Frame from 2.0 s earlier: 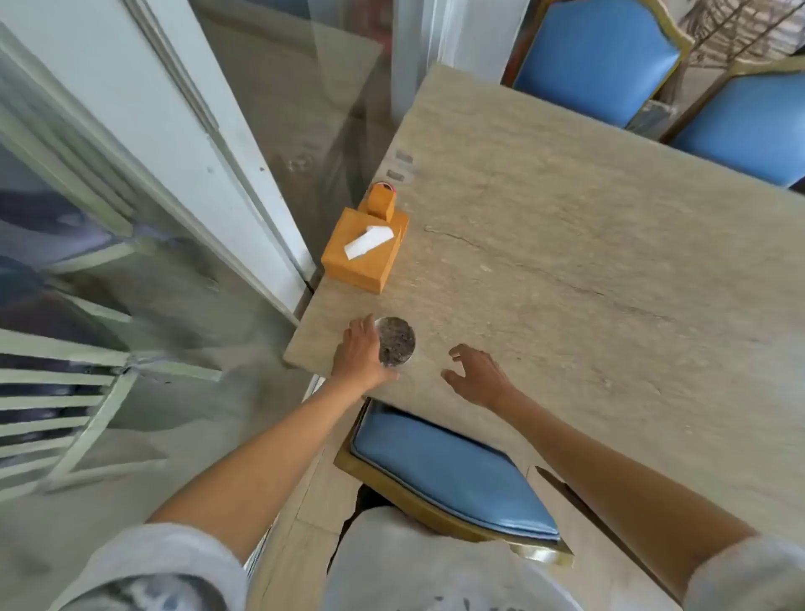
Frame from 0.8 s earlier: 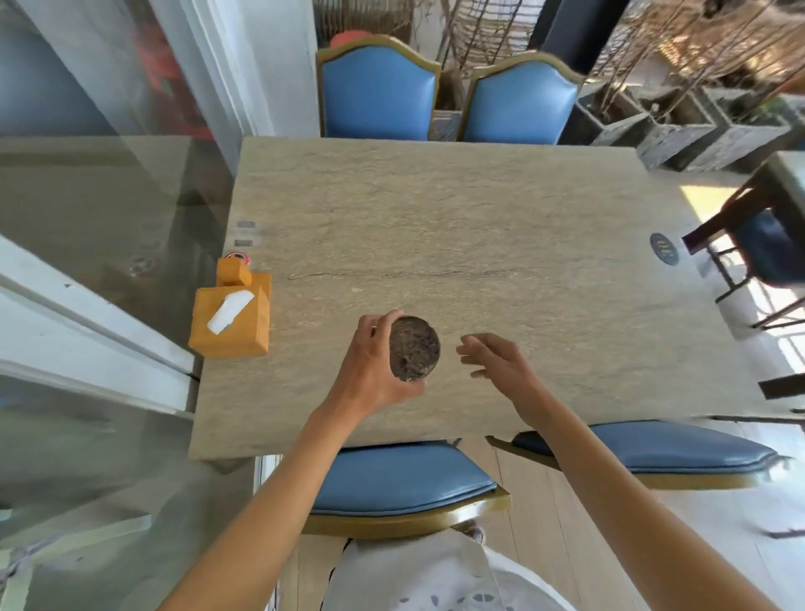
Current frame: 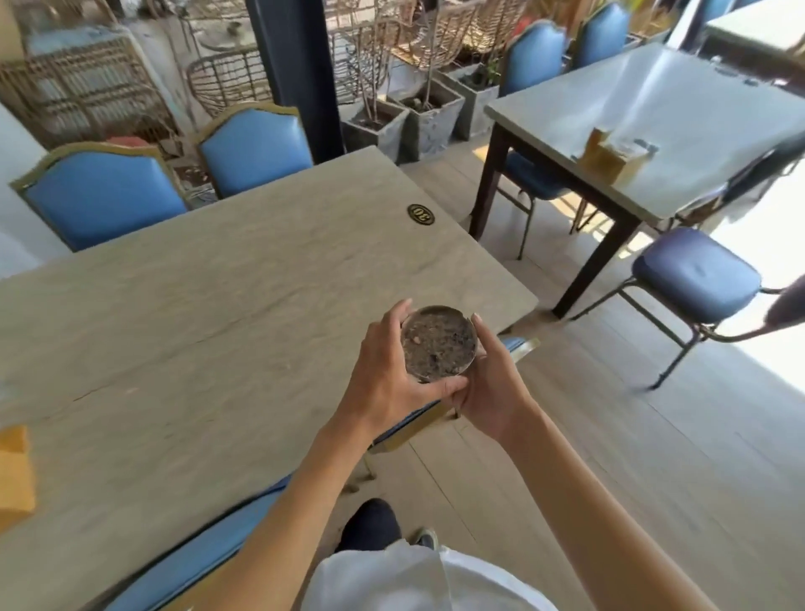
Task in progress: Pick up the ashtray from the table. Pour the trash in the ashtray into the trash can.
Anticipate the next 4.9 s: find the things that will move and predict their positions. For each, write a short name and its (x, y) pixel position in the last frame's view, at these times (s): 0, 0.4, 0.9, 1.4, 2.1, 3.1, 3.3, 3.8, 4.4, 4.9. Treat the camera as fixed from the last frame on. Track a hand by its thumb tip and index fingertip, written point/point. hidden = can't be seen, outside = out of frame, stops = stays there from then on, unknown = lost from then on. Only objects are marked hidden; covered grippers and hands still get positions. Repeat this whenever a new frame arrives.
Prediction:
round metal ashtray: (438, 344) (490, 297) (537, 244) (571, 213) (576, 200) (501, 255) (498, 270) (495, 276) (496, 280) (492, 287)
left hand: (465, 382)/(411, 297) (513, 319)/(469, 264) (480, 237)/(470, 244) (525, 232)/(507, 236) (549, 225)/(533, 231) (490, 276)/(488, 286) (484, 283)/(479, 290) (489, 301)/(478, 309) stops
right hand: (471, 318)/(428, 334) (513, 274)/(472, 290) (553, 224)/(519, 237) (580, 194)/(551, 210) (579, 185)/(560, 201) (496, 245)/(491, 261) (493, 261)/(491, 275) (486, 270)/(488, 282) (488, 273)/(490, 283) (478, 276)/(487, 288)

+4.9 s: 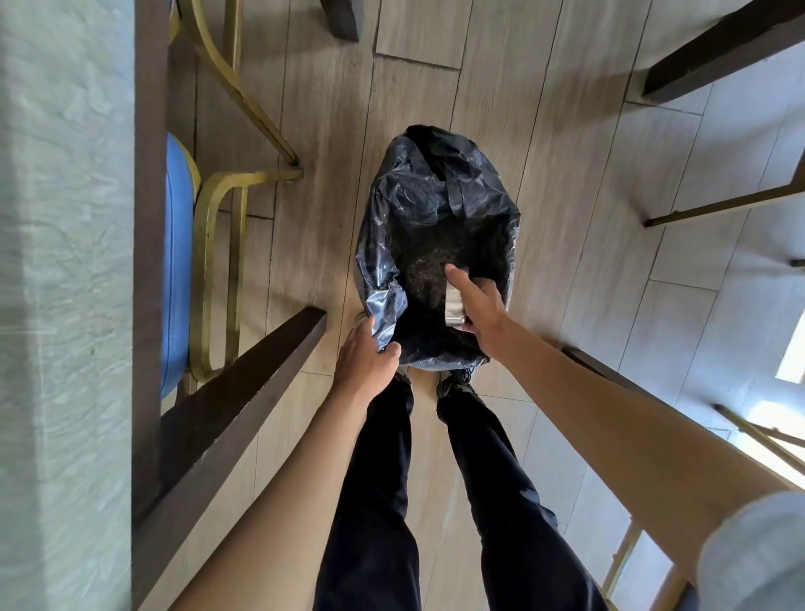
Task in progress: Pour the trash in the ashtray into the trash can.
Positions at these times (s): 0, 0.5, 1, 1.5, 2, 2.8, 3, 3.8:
round metal ashtray: (457, 302) (451, 298) (453, 301) (448, 325) (447, 330) (452, 337) (454, 345) (598, 447)
left hand: (395, 341)/(371, 314) (405, 343)/(380, 316) (402, 348)/(377, 322) (401, 349)/(377, 324) (401, 349)/(376, 325) (402, 355)/(377, 328) (403, 359)/(377, 334) (498, 489)/(465, 422)
right hand: (447, 262)/(464, 280) (426, 292)/(473, 275) (430, 329)/(466, 277) (430, 356)/(453, 303) (428, 359)/(452, 311) (437, 370)/(456, 318) (439, 376)/(456, 322) (581, 431)/(574, 385)

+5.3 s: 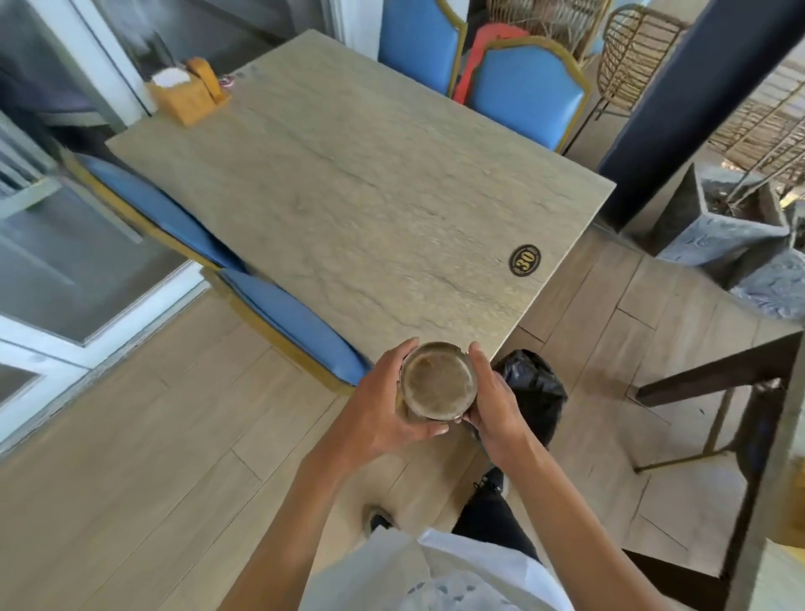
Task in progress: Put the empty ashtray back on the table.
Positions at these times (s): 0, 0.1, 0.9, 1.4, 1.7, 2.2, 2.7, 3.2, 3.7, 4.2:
round metal ashtray: (438, 382) (412, 379) (325, 255) (283, 206) (276, 197) (301, 191) (341, 182) (366, 165) (373, 159) (374, 158)
left hand: (453, 426)/(419, 335) (425, 423)/(391, 332) (334, 284)/(320, 223) (291, 233)/(287, 191) (276, 223)/(283, 181) (302, 212)/(306, 178) (343, 200)/(340, 172) (368, 184)/(364, 153) (373, 177)/(363, 153) (361, 186)/(349, 161)
right hand: (476, 343)/(436, 375) (451, 342)/(411, 377) (352, 236)/(338, 264) (349, 236)/(350, 242) (341, 237)/(368, 228) (371, 212)/(392, 205) (378, 217)/(401, 211) stops

